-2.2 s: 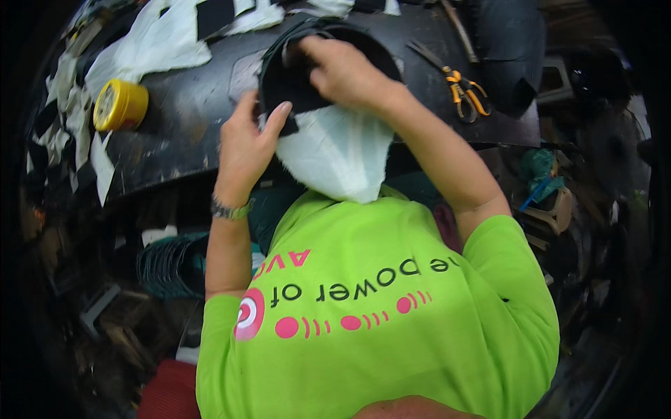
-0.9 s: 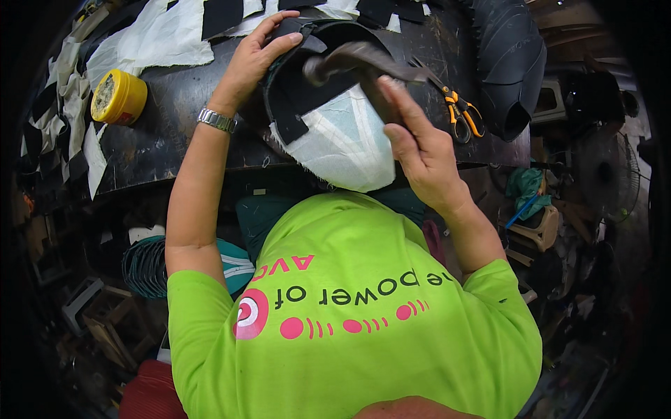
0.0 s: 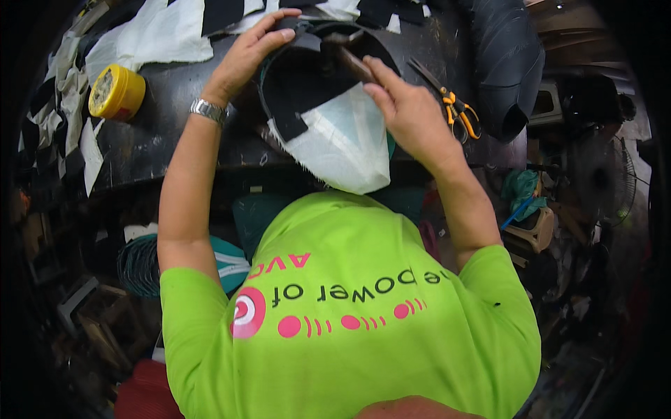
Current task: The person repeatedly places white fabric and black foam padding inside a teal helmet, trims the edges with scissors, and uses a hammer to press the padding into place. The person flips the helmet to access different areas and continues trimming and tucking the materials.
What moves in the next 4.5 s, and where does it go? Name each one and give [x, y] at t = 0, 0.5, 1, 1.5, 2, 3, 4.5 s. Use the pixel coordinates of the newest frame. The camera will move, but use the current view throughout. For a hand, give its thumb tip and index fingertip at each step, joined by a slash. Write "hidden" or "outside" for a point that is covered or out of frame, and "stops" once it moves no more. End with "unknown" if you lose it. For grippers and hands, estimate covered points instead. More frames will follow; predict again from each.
black shoe upper with white fabric lining: [327, 103] [324, 109] [324, 121] [335, 94] [325, 106] [330, 103] [321, 98]
wooden-handled claw hammer: [354, 61] [318, 77] [333, 111] [334, 136] [354, 91] [369, 54] [321, 79]
left hand: [290, 36]/[302, 16] [279, 47]/[287, 17] [273, 57]/[271, 28] [292, 53]/[300, 21] [291, 40]/[298, 19] [320, 26]/[307, 25] [256, 61]/[251, 47]
right hand: [364, 92]/[369, 62] [338, 105]/[339, 79] [345, 152]/[342, 110] [353, 165]/[349, 122] [378, 126]/[376, 98] [375, 80]/[381, 58] [346, 114]/[336, 80]

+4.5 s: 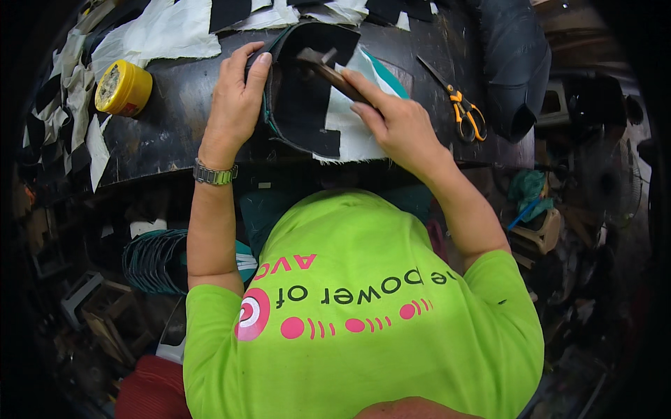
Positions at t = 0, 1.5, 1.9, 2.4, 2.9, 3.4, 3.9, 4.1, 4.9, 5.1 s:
black shoe upper with white fabric lining: [330, 94] [346, 99] [305, 82] [303, 66] [298, 68] [299, 70] stops
wooden-handled claw hammer: [330, 75] [434, 45] [432, 48] [429, 56] stops
orange and black scissors: [456, 97] [456, 97] [456, 97] [463, 116] [431, 148] [416, 149] [415, 150] [410, 149] [404, 147] [395, 146]
left hand: [265, 57]/[259, 43] [304, 122]/[289, 67] [328, 152]/[326, 144] [324, 107]/[344, 94] [334, 104]/[343, 94] [338, 100]/[339, 95] [327, 108]/[354, 71] [321, 111]/[353, 72] [320, 111]/[338, 92] [318, 111]/[351, 76]
right hand: [355, 111]/[345, 76] [433, 74]/[442, 52] [439, 90]/[446, 62] [465, 134]/[467, 104] [442, 174]/[436, 133] [431, 171]/[420, 139] [426, 179]/[421, 142] [430, 182]/[424, 145] [419, 179]/[412, 143] [411, 174]/[404, 139]

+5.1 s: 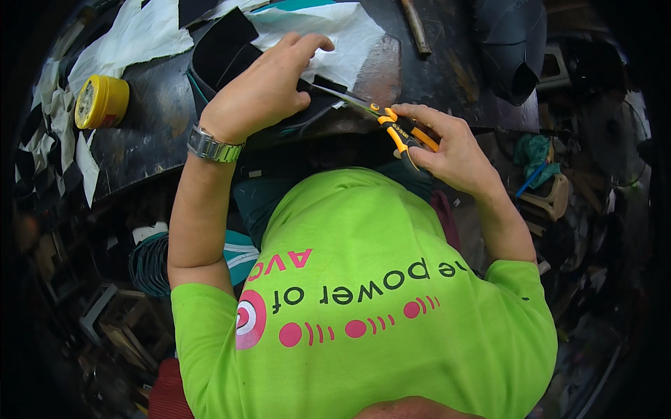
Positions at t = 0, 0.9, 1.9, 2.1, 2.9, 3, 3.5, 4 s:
black shoe upper with white fabric lining: [270, 52] [295, 88] [262, 80] [232, 59] [283, 120] [268, 115] [279, 80] [279, 80]
orange and black scissors: [385, 115] [379, 112] [456, 82] [456, 77] [460, 78] [460, 78] [456, 78] [455, 81]
left hand: [301, 89]/[331, 47] [260, 137]/[281, 125] [292, 163]/[306, 102] [175, 153]/[163, 118] [261, 105]/[242, 84] [328, 188]/[307, 160] [291, 186]/[287, 159] [305, 159]/[291, 124]
right hand: [409, 145]/[397, 108] [405, 144]/[386, 105] [464, 110]/[485, 69] [459, 90]/[466, 54] [357, 94]/[353, 54] [356, 90]/[351, 50] [458, 98]/[469, 71] [460, 110]/[465, 81]

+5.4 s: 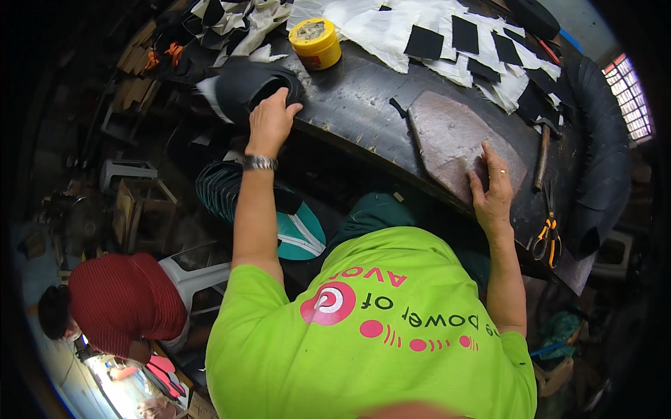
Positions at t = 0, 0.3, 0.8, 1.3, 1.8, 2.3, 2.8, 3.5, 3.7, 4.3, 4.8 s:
black shoe upper with white fabric lining: [250, 89] [258, 75] [261, 42] [242, 23] [272, 57] [289, 58] [300, 73] stops
black and teal shoe upper with white stripes: [593, 222] [593, 222] [593, 222] [593, 222] [593, 222] [593, 222] [597, 220] [545, 208] [485, 160] [476, 155] [486, 150]
left hand: [302, 96]/[284, 91] [305, 80]/[291, 73] [274, 82]/[265, 70] [262, 54]/[257, 44] [293, 82]/[283, 70] [312, 70]/[294, 55] [441, 154]/[451, 142] [516, 168]/[532, 144] [464, 156]/[464, 123] [421, 145]/[434, 144] [439, 166]/[456, 153]
right hand: [473, 175]/[483, 144] [473, 176]/[483, 144] [473, 177]/[481, 145] [474, 178]/[483, 147] [474, 177]/[482, 147] [467, 177]/[481, 146] [563, 249]/[583, 237] [616, 180]/[627, 158] [531, 178]/[558, 153] [487, 191]/[484, 162] [457, 188]/[466, 152]

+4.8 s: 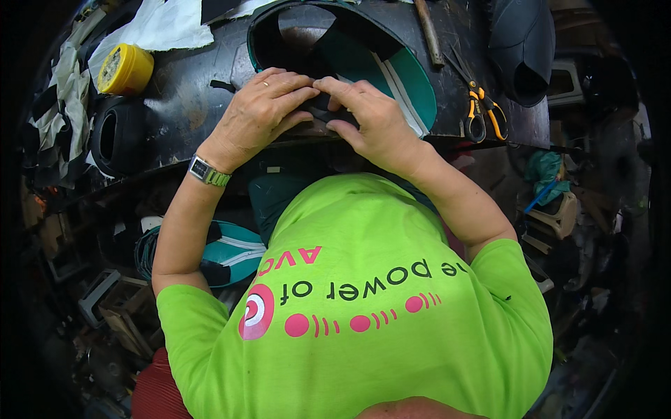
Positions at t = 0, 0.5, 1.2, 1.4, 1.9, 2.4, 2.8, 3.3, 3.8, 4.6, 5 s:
orange and black scissors: [475, 93] [475, 93] [474, 92] [476, 93] [480, 107] [430, 140] [430, 140] [431, 143] [410, 129] [449, 103] [410, 119]
black and teal shoe upper with white stripes: [341, 63] [338, 61] [341, 71] [343, 66] [339, 60] [348, 52] [348, 55] [344, 52] [345, 53] [329, 53] [305, 79]
left hand: [304, 111]/[312, 87] [312, 109]/[313, 83] [322, 87]/[321, 74] [330, 110]/[331, 86] [336, 118]/[338, 111] [358, 77]/[370, 70] [367, 68]/[362, 64] [376, 62]/[369, 58] [376, 59]/[373, 54] [373, 112]/[392, 92] [239, 73]/[252, 78]
right hand: [337, 122]/[318, 82] [340, 95]/[320, 70] [473, 106]/[485, 78] [474, 115]/[485, 87] [489, 129]/[493, 103] [442, 173]/[445, 137] [440, 173]/[441, 139] [435, 180]/[440, 141] [414, 166]/[421, 127] [436, 137]/[447, 105] [418, 155]/[415, 118]

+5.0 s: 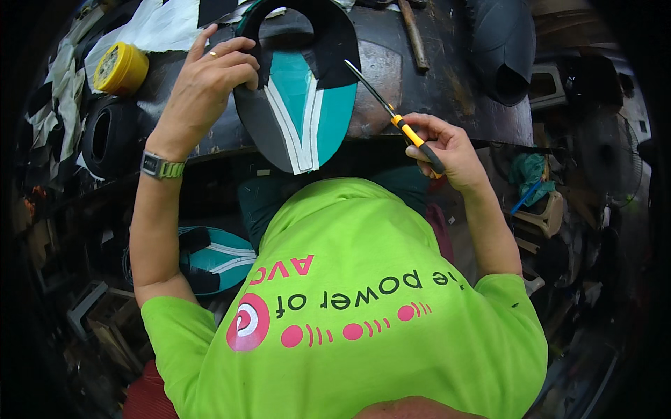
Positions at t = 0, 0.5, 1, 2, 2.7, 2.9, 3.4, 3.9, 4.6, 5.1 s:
orange and black scissors: [397, 120] [404, 137] [395, 134] [407, 129] [401, 95] [406, 95] [397, 92] [394, 96] [401, 58] [402, 57]
left hand: [234, 74]/[246, 80] [330, 89]/[327, 72] [324, 82]/[321, 72] [318, 90]/[320, 80] [311, 104]/[316, 87] [310, 106]/[317, 90] [313, 105]/[317, 90] [317, 104]/[317, 92] [335, 40]/[357, 33] [372, 198]/[376, 189]
right hand: [405, 154]/[402, 119] [418, 163]/[406, 135] [408, 166]/[404, 129] [445, 139]/[407, 130] [436, 87]/[402, 102] [437, 91]/[405, 103] [430, 87]/[400, 99] [418, 107]/[399, 99] [383, 90]/[389, 57] [372, 90]/[392, 53]

